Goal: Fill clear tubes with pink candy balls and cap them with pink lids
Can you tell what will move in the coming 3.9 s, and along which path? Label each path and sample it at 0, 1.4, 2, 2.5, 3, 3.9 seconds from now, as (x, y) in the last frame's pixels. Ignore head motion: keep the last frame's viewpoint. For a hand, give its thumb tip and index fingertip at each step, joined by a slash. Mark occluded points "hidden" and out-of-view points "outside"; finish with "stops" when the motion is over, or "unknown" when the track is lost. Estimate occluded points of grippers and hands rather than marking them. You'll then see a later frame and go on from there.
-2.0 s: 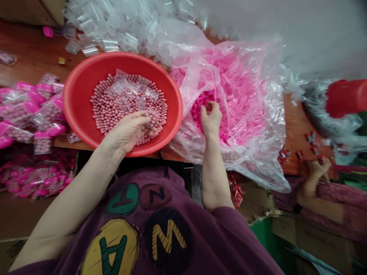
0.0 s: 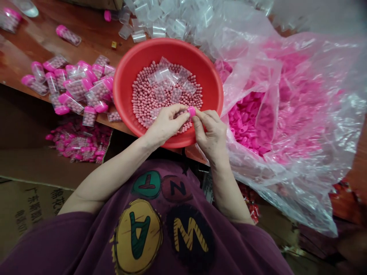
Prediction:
pink lid: (192, 112) (181, 109) hidden hidden hidden hidden
clear candy tube: hidden hidden (170, 121) (189, 101) (188, 105) (186, 113)
left hand: (196, 114)/(192, 117) (190, 111)/(188, 114) (153, 84)/(149, 65) (183, 108)/(185, 107) unknown
right hand: (193, 118)/(185, 110) (170, 121)/(177, 101) (173, 125)/(171, 124) (191, 107)/(198, 94) (245, 122)/(240, 121) (227, 100)/(231, 92)

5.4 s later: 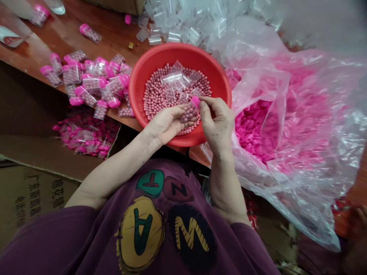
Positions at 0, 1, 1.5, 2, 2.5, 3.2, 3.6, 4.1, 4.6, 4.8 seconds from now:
pink lid: (196, 102) (196, 108) (194, 109) hidden hidden hidden hidden hidden hidden hidden
clear candy tube: hidden hidden hidden (199, 93) (194, 95) (199, 103) (202, 108) (189, 115) stops
pink lid: hidden hidden hidden hidden hidden hidden hidden (202, 104) (200, 104) (194, 105)
left hand: (188, 112)/(194, 105) (199, 107)/(194, 105) (205, 108)/(194, 110) (105, 64)/(97, 24) (199, 105)/(201, 99) unknown
right hand: (202, 101)/(196, 99) (202, 109)/(212, 90) (180, 122)/(191, 100) (193, 98)/(196, 88) (198, 107)/(200, 98) (237, 122)/(238, 114) (257, 121)/(258, 114) (205, 109)/(203, 99) (203, 110)/(202, 102) (198, 109)/(197, 103)

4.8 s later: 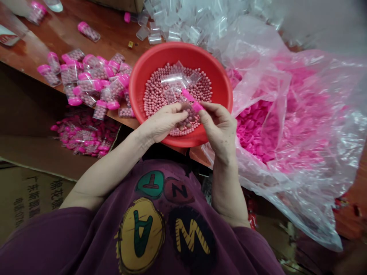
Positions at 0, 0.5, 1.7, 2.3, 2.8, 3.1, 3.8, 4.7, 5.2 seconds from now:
clear candy tube: (188, 116) (187, 116) (189, 116) (192, 117) (194, 119) (191, 117) (190, 121) (146, 94) hidden
pink lid: (196, 106) (199, 106) (197, 105) (199, 108) (201, 110) (197, 108) (199, 114) (147, 78) hidden
left hand: (191, 114)/(196, 109) (189, 108)/(193, 109) (196, 109)/(197, 109) (198, 112)/(201, 111) (198, 112)/(201, 111) (197, 111)/(200, 113) (204, 115)/(200, 117) (155, 76)/(152, 83) (180, 95)/(180, 95)
right hand: (200, 110)/(198, 104) (203, 111)/(200, 105) (201, 110)/(195, 103) (200, 113)/(195, 110) (205, 114)/(200, 111) (202, 112)/(196, 109) (211, 102)/(199, 94) (172, 110)/(177, 81) (183, 104)/(180, 102)

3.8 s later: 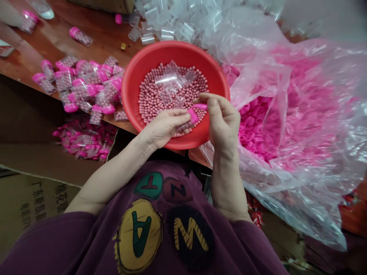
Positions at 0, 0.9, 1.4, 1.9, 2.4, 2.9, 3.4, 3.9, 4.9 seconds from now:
clear candy tube: (185, 122) (138, 97) hidden hidden hidden hidden (117, 105) stops
pink lid: (193, 115) (138, 82) hidden hidden hidden hidden (114, 95) stops
clear candy tube: hidden hidden (171, 92) (191, 95) (210, 98) (188, 116) (178, 110) (179, 123) (184, 122)
pink lid: hidden hidden hidden hidden hidden hidden (189, 107) (190, 127) (193, 116)
left hand: (198, 116)/(195, 118) (144, 80)/(143, 86) (173, 96)/(174, 95) (178, 117)/(180, 117) (210, 109)/(213, 104) (194, 118)/(194, 106) (192, 111)/(183, 105) (187, 134)/(188, 124) (195, 124)/(194, 123)
right hand: (204, 103)/(192, 94) (166, 112)/(169, 82) (180, 104)/(176, 102) (249, 111)/(240, 109) (241, 109)/(242, 102) (266, 120)/(267, 116) (186, 118)/(189, 112) (193, 133)/(194, 106) (191, 116)/(192, 115)

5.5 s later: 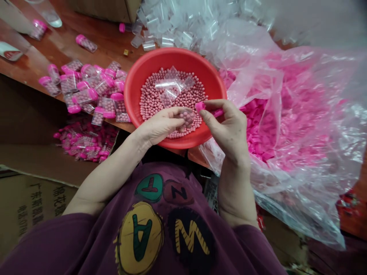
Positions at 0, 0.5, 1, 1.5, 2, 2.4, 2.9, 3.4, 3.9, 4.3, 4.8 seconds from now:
clear candy tube: (188, 118) (185, 117) (184, 120) (184, 120) (179, 117) (182, 119) (181, 122) (133, 112) (81, 101) stops
pink lid: (200, 107) (192, 111) (191, 113) (191, 115) (186, 109) (186, 107) (185, 111) (138, 106) (91, 101) stops
clear candy tube: hidden hidden hidden hidden hidden hidden hidden (169, 129) (184, 104) (187, 121) (193, 124)
left hand: (191, 122)/(193, 112) (194, 118)/(193, 117) (196, 117)/(191, 121) (197, 119)/(192, 122) (190, 109)/(188, 111) (190, 110)/(188, 111) (200, 110)/(189, 116) unknown
right hand: (198, 108)/(201, 104) (189, 109)/(192, 108) (188, 112)/(192, 111) (187, 114)/(191, 114) (191, 107)/(192, 92) (174, 125)/(181, 101) (172, 124)/(179, 107) (172, 133)/(171, 129) (184, 113)/(186, 107) (269, 123)/(264, 121) (241, 131)/(238, 129)

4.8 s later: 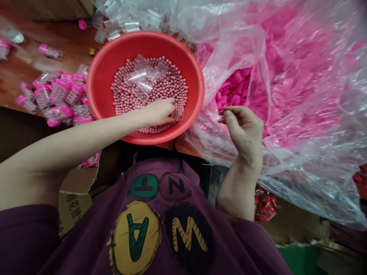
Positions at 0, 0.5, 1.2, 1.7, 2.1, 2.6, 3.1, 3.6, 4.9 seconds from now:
clear candy tube: (177, 114) (165, 121) (170, 105) (174, 91) (169, 105) (154, 108) (154, 103) (152, 107) (147, 106)
pink lid: hidden hidden hidden hidden (187, 86) (159, 98) (152, 91) (150, 96) (145, 94)
left hand: (173, 119)/(172, 116) (162, 125)/(159, 124) (163, 105)/(162, 100) (178, 101)/(176, 100) (168, 103)/(171, 103) (154, 98)/(158, 102) (157, 98)/(159, 98) (154, 98)/(156, 99) (138, 84)/(145, 91)
right hand: (224, 111)/(222, 109) (246, 110)/(240, 109) (224, 99)/(226, 101) (228, 93)/(230, 92) (186, 90)/(187, 82) (162, 101)/(157, 95) (155, 92)/(153, 89) (155, 100)/(146, 96) (147, 117)/(145, 86)

